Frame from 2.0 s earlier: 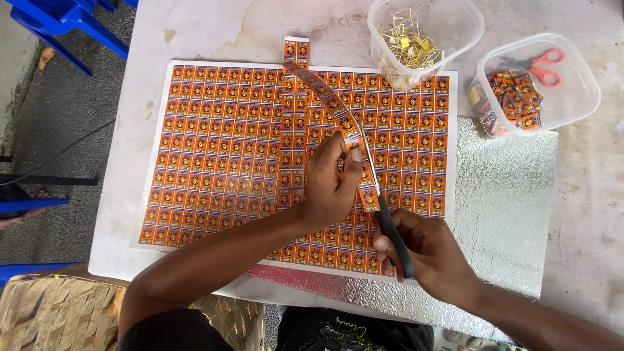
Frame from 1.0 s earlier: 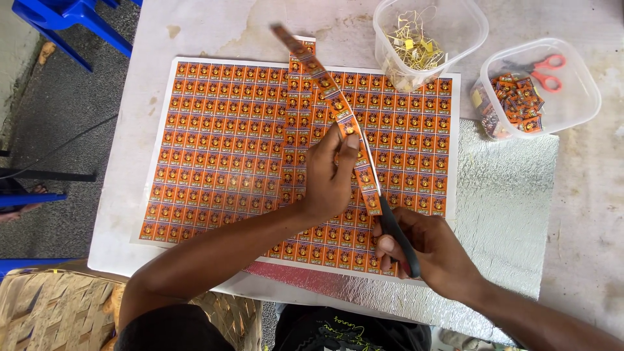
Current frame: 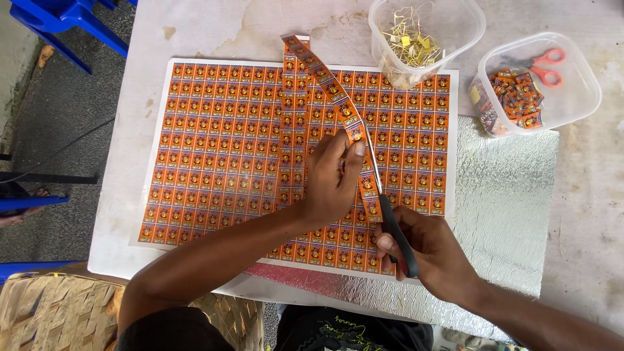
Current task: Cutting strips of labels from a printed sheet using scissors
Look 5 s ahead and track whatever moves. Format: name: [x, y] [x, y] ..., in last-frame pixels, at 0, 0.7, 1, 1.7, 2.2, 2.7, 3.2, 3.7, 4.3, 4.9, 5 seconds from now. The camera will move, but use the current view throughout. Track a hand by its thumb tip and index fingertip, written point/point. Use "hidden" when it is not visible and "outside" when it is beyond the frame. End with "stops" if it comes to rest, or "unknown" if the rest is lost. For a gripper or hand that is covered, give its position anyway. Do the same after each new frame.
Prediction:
single-column orange label strip: [351, 119] [350, 123] [350, 123] [361, 134] [356, 133] [353, 133] stops

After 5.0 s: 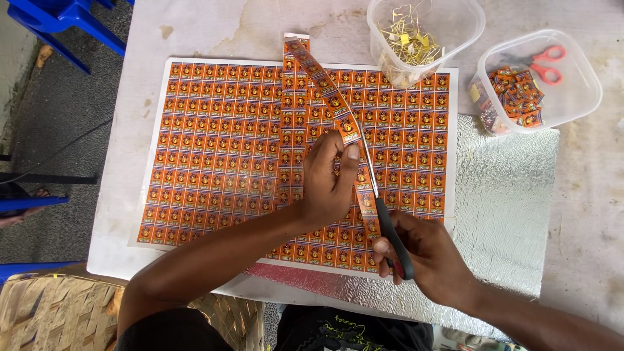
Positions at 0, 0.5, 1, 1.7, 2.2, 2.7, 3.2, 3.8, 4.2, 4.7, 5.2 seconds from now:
single-column orange label strip: [349, 131] [349, 132] [344, 130] [358, 147] [357, 147] [356, 146] [354, 146] [353, 146] [356, 148] [358, 150] [352, 141]
left hand: [352, 150]/[342, 169] [351, 149]/[340, 168] [344, 140]/[333, 161] [358, 161]/[345, 177] [356, 160]/[348, 176] [356, 159]/[347, 175] [353, 155]/[342, 170] [353, 158]/[344, 172] [356, 161]/[346, 174] [349, 162]/[342, 174] [352, 154]/[343, 173]

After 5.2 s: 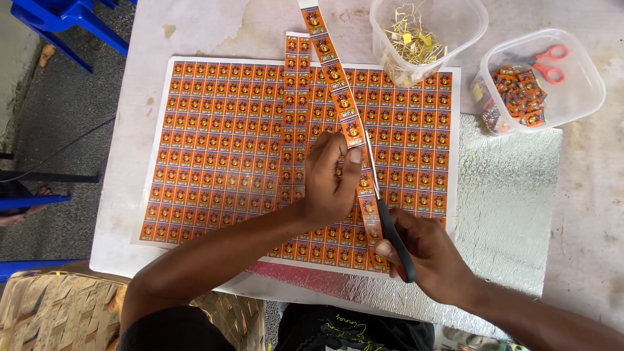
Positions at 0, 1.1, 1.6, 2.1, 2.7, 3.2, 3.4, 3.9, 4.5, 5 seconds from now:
single-column orange label strip: [355, 139] [354, 140] [355, 141] [366, 150] [369, 150] [369, 151] [368, 151] [368, 152] [365, 150] [364, 159]
left hand: [355, 152]/[346, 172] [352, 154]/[345, 171] [353, 152]/[344, 171] [364, 163]/[350, 178] [367, 161]/[356, 176] [368, 163]/[354, 180] [368, 164]/[357, 180] [367, 164]/[356, 181] [360, 159]/[350, 169] [361, 153]/[361, 165]

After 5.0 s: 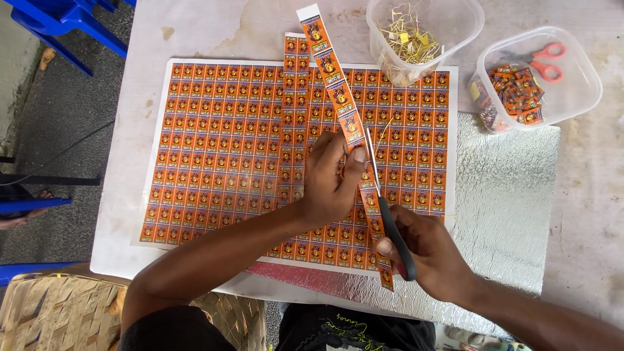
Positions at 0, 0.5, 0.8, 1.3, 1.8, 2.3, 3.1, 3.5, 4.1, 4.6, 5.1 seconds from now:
left hand: [358, 152]/[359, 164] [358, 152]/[362, 161] [357, 152]/[364, 160] [358, 151]/[364, 159] [356, 151]/[363, 158] [355, 151]/[364, 157] [365, 159]/[353, 174] [365, 159]/[358, 174] [364, 160]/[352, 175] [354, 146]/[344, 168] [363, 160]/[350, 176]

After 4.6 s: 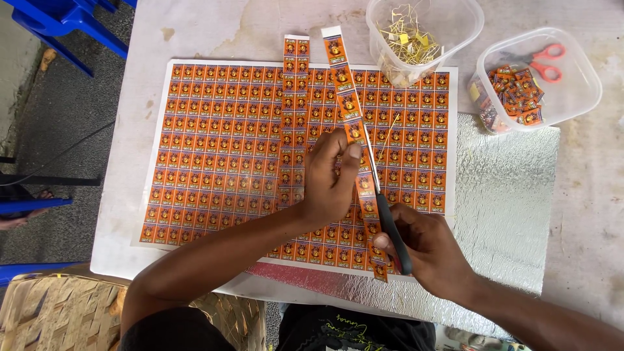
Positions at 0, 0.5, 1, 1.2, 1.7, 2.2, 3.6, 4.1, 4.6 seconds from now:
single-column orange label strip: [363, 159] [367, 166] [367, 166] [367, 166] [366, 166] [361, 164] [366, 171] [372, 176] [372, 178]
left hand: [354, 147]/[344, 168] [363, 161]/[350, 177] [361, 161]/[350, 177] [361, 161]/[350, 177] [360, 159]/[350, 177] [355, 146]/[343, 168] [359, 158]/[348, 177] [369, 166]/[356, 181] [367, 164]/[357, 182]

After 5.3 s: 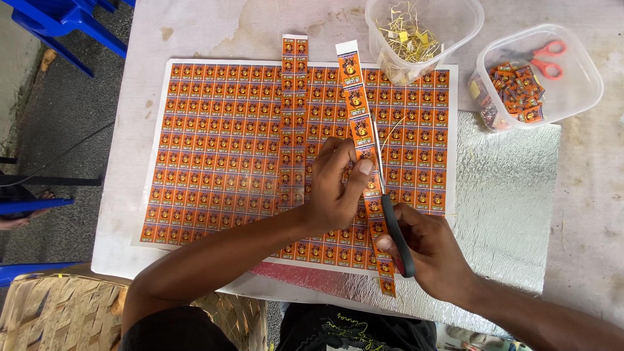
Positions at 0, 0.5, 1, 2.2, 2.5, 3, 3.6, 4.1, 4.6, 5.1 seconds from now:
single-column orange label strip: [371, 175] [369, 182] [373, 184] [376, 187] [376, 188] [374, 187] [369, 192] stops
right hand: [377, 240]/[397, 244] [375, 243]/[382, 240] [380, 245]/[398, 248] [383, 245]/[375, 236] [379, 246]/[385, 242] [377, 243]/[397, 246] [374, 246]/[395, 245] [376, 243]/[397, 246] [376, 243]/[395, 244] [374, 242]/[391, 243]

